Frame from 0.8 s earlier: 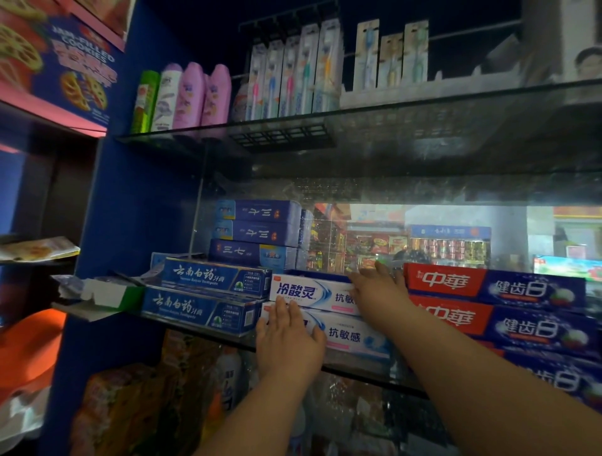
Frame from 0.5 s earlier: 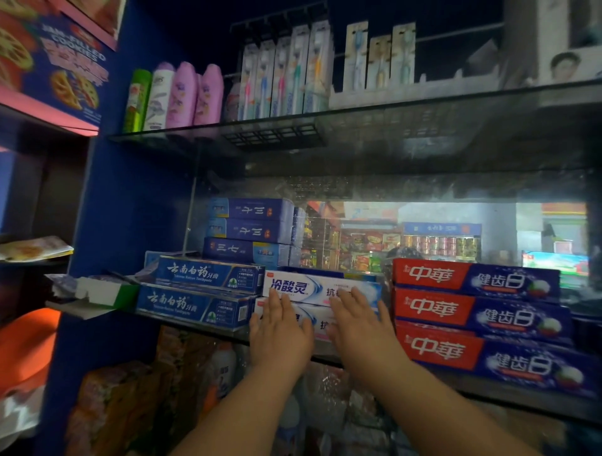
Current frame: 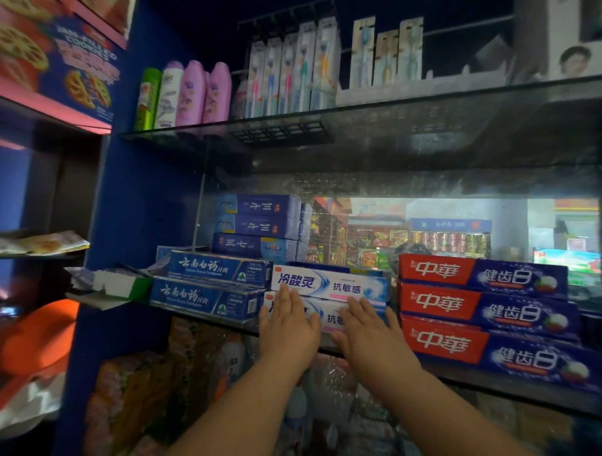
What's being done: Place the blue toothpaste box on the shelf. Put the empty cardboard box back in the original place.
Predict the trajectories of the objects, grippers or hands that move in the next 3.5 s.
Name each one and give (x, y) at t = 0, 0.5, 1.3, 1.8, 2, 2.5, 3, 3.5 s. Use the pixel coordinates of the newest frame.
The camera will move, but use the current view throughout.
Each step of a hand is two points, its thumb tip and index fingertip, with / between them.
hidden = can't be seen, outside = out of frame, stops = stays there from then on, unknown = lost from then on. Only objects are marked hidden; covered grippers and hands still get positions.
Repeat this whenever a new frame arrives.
left hand: (313, 307)/(291, 282) (199, 303)/(181, 286) (221, 305)/(202, 295) (367, 317)/(350, 288) (455, 361)/(425, 320) (447, 335)/(418, 324) (442, 351)/(402, 315) (379, 439)/(347, 377)
right hand: (332, 327)/(340, 301) (237, 327)/(239, 287) (245, 341)/(251, 297) (426, 361)/(418, 309) (523, 390)/(519, 331) outside outside outside/(406, 393)

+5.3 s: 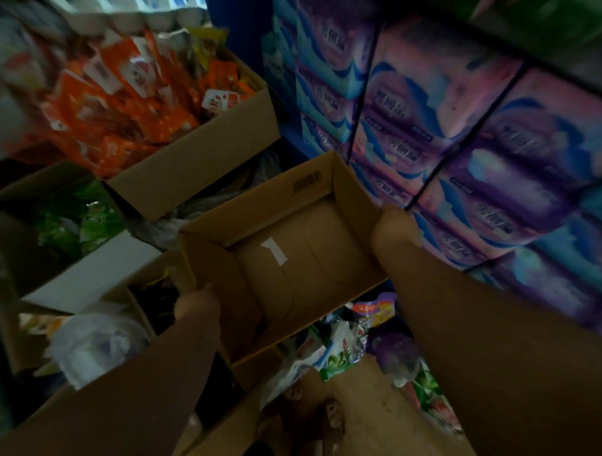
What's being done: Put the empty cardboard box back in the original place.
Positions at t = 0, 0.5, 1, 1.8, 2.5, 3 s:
empty brown cardboard box: hidden (310, 302) outside outside outside outside

